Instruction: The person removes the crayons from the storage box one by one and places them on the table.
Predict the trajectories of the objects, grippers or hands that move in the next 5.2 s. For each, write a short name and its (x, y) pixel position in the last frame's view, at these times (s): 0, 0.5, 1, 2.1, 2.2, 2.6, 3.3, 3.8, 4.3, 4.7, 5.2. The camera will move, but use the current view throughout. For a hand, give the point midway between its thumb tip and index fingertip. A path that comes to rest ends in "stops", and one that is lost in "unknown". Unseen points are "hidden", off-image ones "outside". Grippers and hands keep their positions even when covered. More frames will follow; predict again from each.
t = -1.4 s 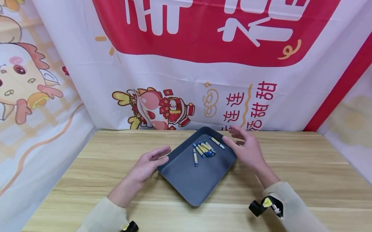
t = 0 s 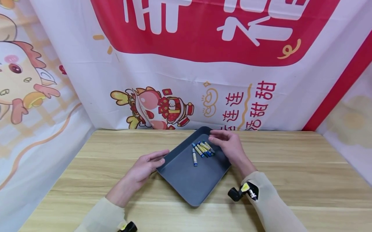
blue crayon with yellow wrapper: (206, 147) (206, 147) (206, 147) (205, 145) (205, 145) (206, 140) (220, 133) (237, 131) (245, 137) (247, 143) (248, 143)
right hand: (208, 134) (206, 138) (204, 144) (204, 145) (203, 144) (204, 141) (218, 133) (235, 131) (243, 138) (246, 141) (246, 143)

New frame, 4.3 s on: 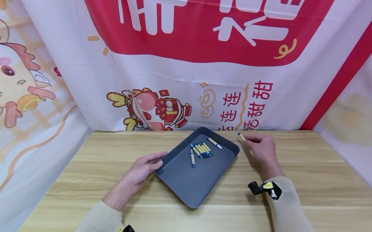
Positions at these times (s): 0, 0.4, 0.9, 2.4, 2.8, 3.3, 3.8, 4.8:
blue crayon with yellow wrapper: (243, 137) (245, 143) stops
right hand: (240, 138) (244, 142) (244, 143) (242, 133) (234, 132) (226, 131) (217, 132) (205, 139)

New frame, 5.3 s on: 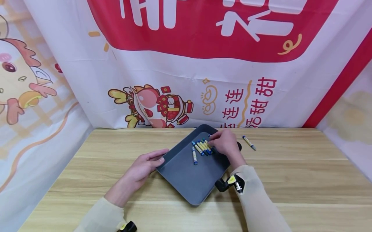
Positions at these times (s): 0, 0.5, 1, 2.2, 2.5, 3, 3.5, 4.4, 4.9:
green crayon with yellow wrapper: (208, 146) (208, 144) (206, 143) (207, 137) (214, 134) (226, 133) (242, 132) (251, 138) (252, 140)
right hand: (206, 140) (205, 142) (203, 142) (205, 136) (211, 133) (224, 132) (238, 129) (247, 135) (248, 138)

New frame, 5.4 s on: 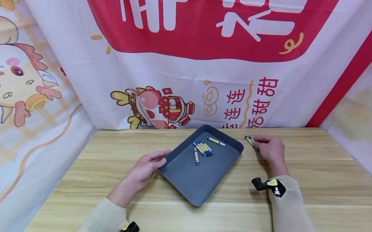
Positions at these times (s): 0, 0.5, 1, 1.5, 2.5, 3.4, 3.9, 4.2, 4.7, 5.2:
right hand: (251, 139) (251, 139) (251, 138) (252, 136) (234, 129) (213, 129) (206, 135) (203, 139) (203, 143) (201, 144)

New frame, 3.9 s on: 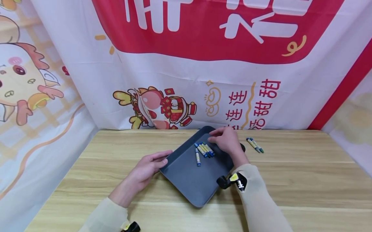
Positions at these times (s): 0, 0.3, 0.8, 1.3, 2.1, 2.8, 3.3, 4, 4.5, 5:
teal crayon with yellow wrapper: (208, 149) (208, 149) (208, 149) (207, 147) (208, 138) (219, 134) (234, 133) (254, 132) (260, 140) (260, 143)
right hand: (207, 136) (205, 140) (204, 144) (202, 144) (205, 137) (217, 133) (229, 131) (250, 132) (255, 138) (256, 140)

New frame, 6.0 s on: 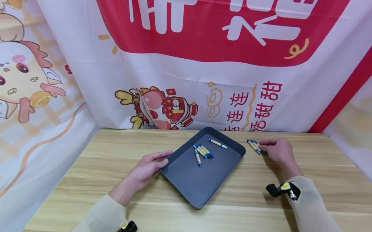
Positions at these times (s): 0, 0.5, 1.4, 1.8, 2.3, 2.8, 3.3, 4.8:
right hand: (257, 143) (257, 140) (241, 131) (228, 130) (214, 131) (205, 137) (201, 142) (199, 147)

